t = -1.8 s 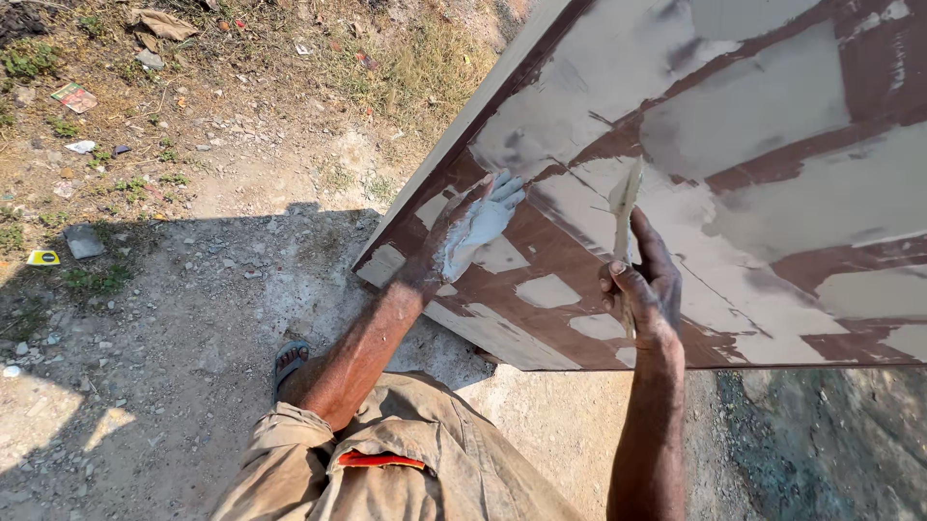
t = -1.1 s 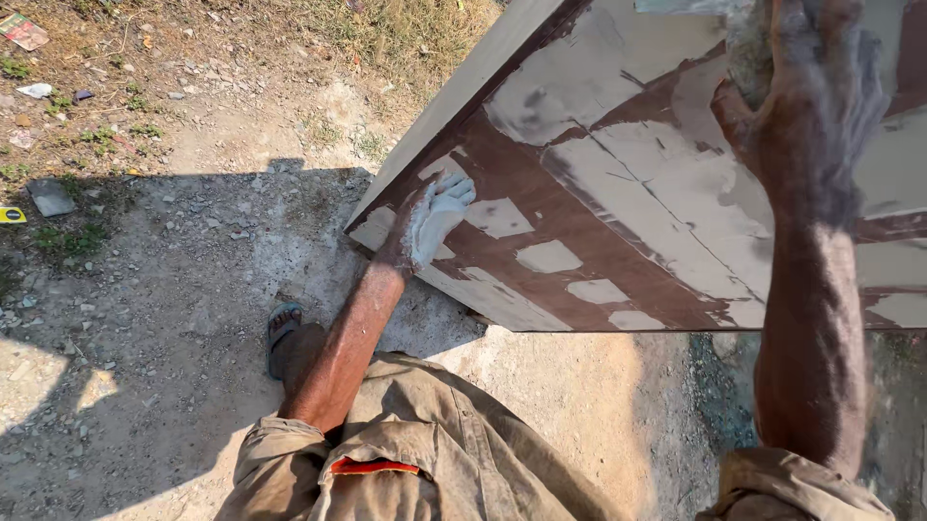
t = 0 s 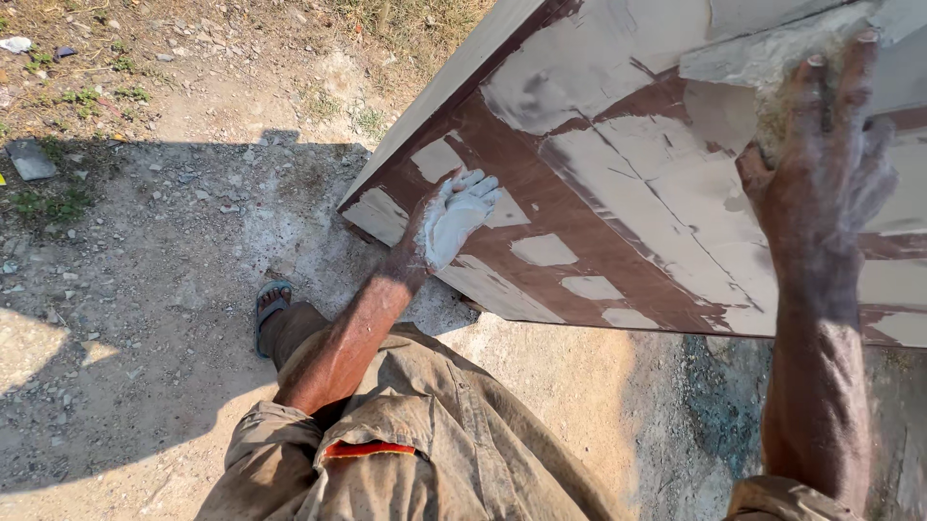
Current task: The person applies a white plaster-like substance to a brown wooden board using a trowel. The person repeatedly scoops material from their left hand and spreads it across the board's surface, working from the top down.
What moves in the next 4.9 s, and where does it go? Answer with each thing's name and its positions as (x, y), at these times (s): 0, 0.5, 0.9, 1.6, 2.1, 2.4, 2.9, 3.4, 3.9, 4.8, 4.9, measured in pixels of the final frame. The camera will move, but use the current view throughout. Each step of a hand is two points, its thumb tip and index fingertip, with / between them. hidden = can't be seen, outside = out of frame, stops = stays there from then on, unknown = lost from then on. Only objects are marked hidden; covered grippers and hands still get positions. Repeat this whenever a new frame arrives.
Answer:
wide T-shaped putty trowel: (779, 80) (489, 267) (467, 271) (668, 42) (661, 47) (681, 81) (622, 239) (447, 269) (482, 273) (606, 86) (611, 101)
left hand: (457, 163)/(488, 165) (438, 166)/(479, 152) (440, 126)/(504, 154) (386, 193)/(422, 197) (411, 199)/(439, 208) (417, 194)/(447, 198) (436, 167)/(483, 164) (384, 176)/(440, 157) (385, 132)/(457, 148) (372, 217)/(399, 217) (375, 218)/(401, 218)
right hand: (749, 159)/(816, 82) (478, 297)/(500, 247) (488, 318)/(476, 267) (676, 107)/(704, 18) (670, 106)/(703, 31) (672, 147)/(711, 82) (642, 277)/(607, 242) (451, 315)/(464, 256) (494, 300)/(493, 255) (617, 135)/(631, 72) (620, 144)/(632, 86)

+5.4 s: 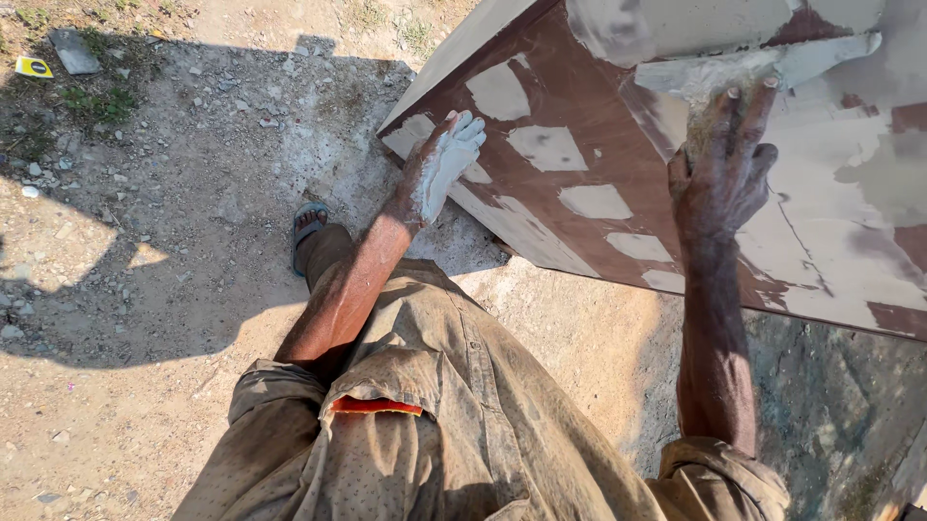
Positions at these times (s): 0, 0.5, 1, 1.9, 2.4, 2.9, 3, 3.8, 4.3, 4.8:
wide T-shaped putty trowel: (720, 90) (572, 214) (524, 193) (631, 50) (647, 71) (615, 191) (600, 210) (557, 163) (474, 153) (874, 11)
left hand: (447, 119)/(466, 113) (440, 122)/(502, 121) (424, 73)/(501, 76) (392, 139)/(424, 146) (388, 143)/(417, 150) (438, 104)/(471, 106) (449, 98)/(500, 113) (398, 13)/(465, 24) (504, 31)/(551, 94) (433, 14)/(470, 48)
right hand: (684, 162)/(733, 102) (556, 258)/(540, 216) (510, 238)/(520, 185) (645, 104)/(655, 41) (659, 126)/(662, 79) (607, 232)/(623, 186) (612, 254)/(582, 212) (551, 204)/(537, 164) (472, 217)/(486, 176) (782, 94)/(865, 40)

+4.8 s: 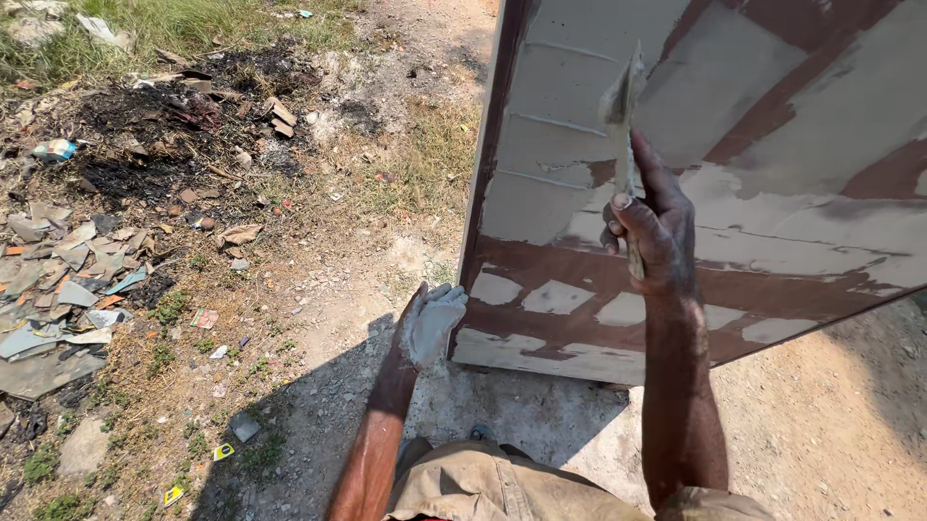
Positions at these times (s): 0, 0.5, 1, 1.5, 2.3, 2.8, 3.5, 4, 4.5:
wide T-shaped putty trowel: (626, 137) (668, 26) (600, 107) (470, 270) (615, 130) (605, 134) (592, 139) (536, 245) (530, 321)
left hand: (419, 279)/(455, 277) (379, 326)/(414, 323) (363, 332)/(398, 329) (422, 230)/(468, 212) (437, 247)/(446, 234) (493, 159)/(468, 141) (472, 147)/(455, 135) (369, 227)/(355, 210) (387, 290)/(423, 288)
right hand: (620, 202)/(643, 144) (650, 49)/outside (571, 176)/(611, 111) (477, 324)/(486, 265) (589, 192)/(640, 130) unknown

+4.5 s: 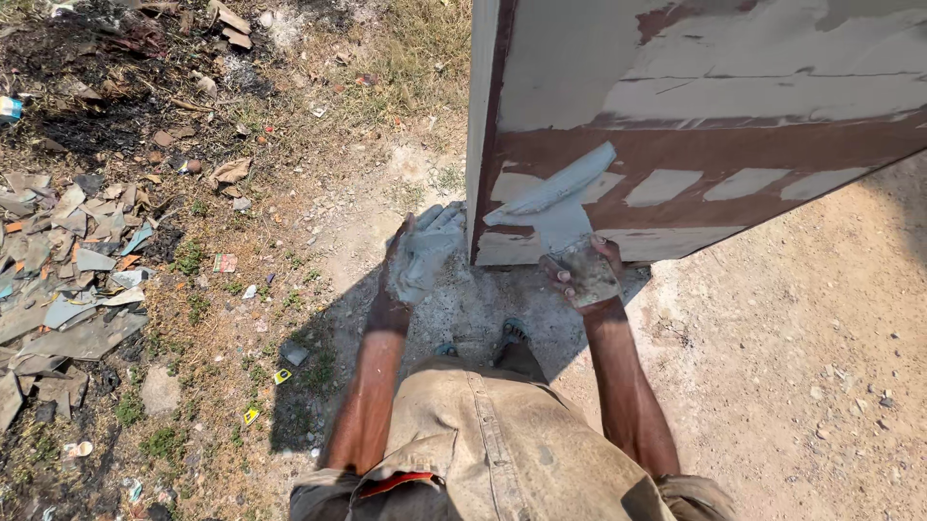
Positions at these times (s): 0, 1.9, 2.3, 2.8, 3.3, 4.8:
wide T-shaped putty trowel: (563, 221) outside (580, 97) (581, 212) (500, 285) (471, 305)
left hand: (404, 212)/(440, 203) (506, 115)/(491, 72) (453, 150)/(423, 122) (402, 204)/(438, 187) (416, 221)/(462, 200) (409, 293)/(445, 281)
right hand: (590, 240)/(560, 217) outside (552, 138)/(587, 81) (604, 240)/(574, 208) (505, 328)/(507, 274) unknown

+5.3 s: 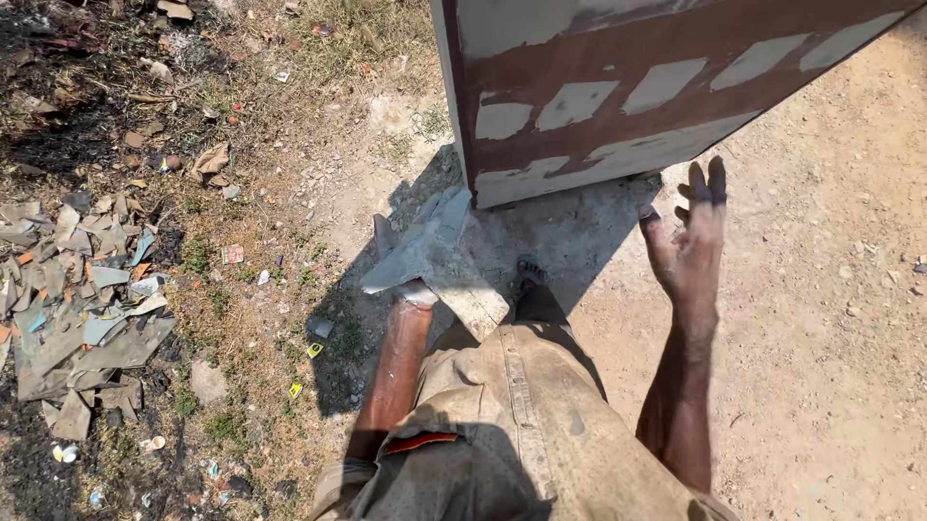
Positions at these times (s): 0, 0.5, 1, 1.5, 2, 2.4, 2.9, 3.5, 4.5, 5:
wide T-shaped putty trowel: (446, 268) (488, 205) (600, 154) (534, 207) (645, 58) (643, 15) (595, 44) (573, 130) (700, 1) (628, 49)
left hand: (407, 259)/(442, 242) (425, 151)/(473, 115) (426, 131)/(476, 106) (493, 128)/(526, 135) (421, 196)/(467, 199) (403, 273)/(440, 268) (417, 279)/(448, 278) (471, 174)/(488, 171) (449, 246)/(486, 251) (454, 255)/(484, 259)
right hand: (649, 222)/(695, 172) (495, 264)/(498, 198) (620, 199)/(576, 164) (563, 246)/(554, 207) (654, 105)/(641, 65) (624, 18)/outside (568, 89)/(611, 39) (565, 176)/(581, 129) (666, 16)/outside (597, 87)/(650, 38)

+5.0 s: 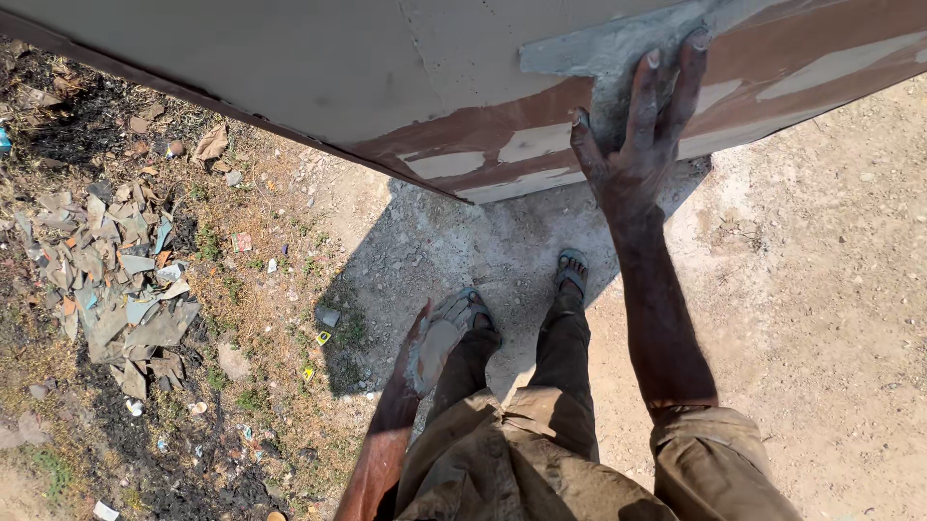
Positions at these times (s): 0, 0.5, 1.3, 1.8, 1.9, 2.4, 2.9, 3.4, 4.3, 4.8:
wide T-shaped putty trowel: (620, 69) (607, 158) outside outside outside (675, 90) (538, 279) (567, 268) (555, 164) (549, 108)
left hand: (413, 306)/(458, 296) (442, 215)/(481, 197) (474, 234)/(496, 209) (499, 294)/(511, 283) (494, 295)/(506, 284) (518, 243)/(521, 203) (451, 199)/(514, 161) (409, 209)/(480, 183) (343, 92)/(312, 113) (338, 86)/(304, 107)
right hand: (579, 116)/(648, 62) (585, 212)/(624, 145) (825, 62)/outside (760, 46)/outside (722, 79)/outside (626, 139)/(690, 77) (543, 338)/(545, 273) (614, 305)/(564, 264) unknown

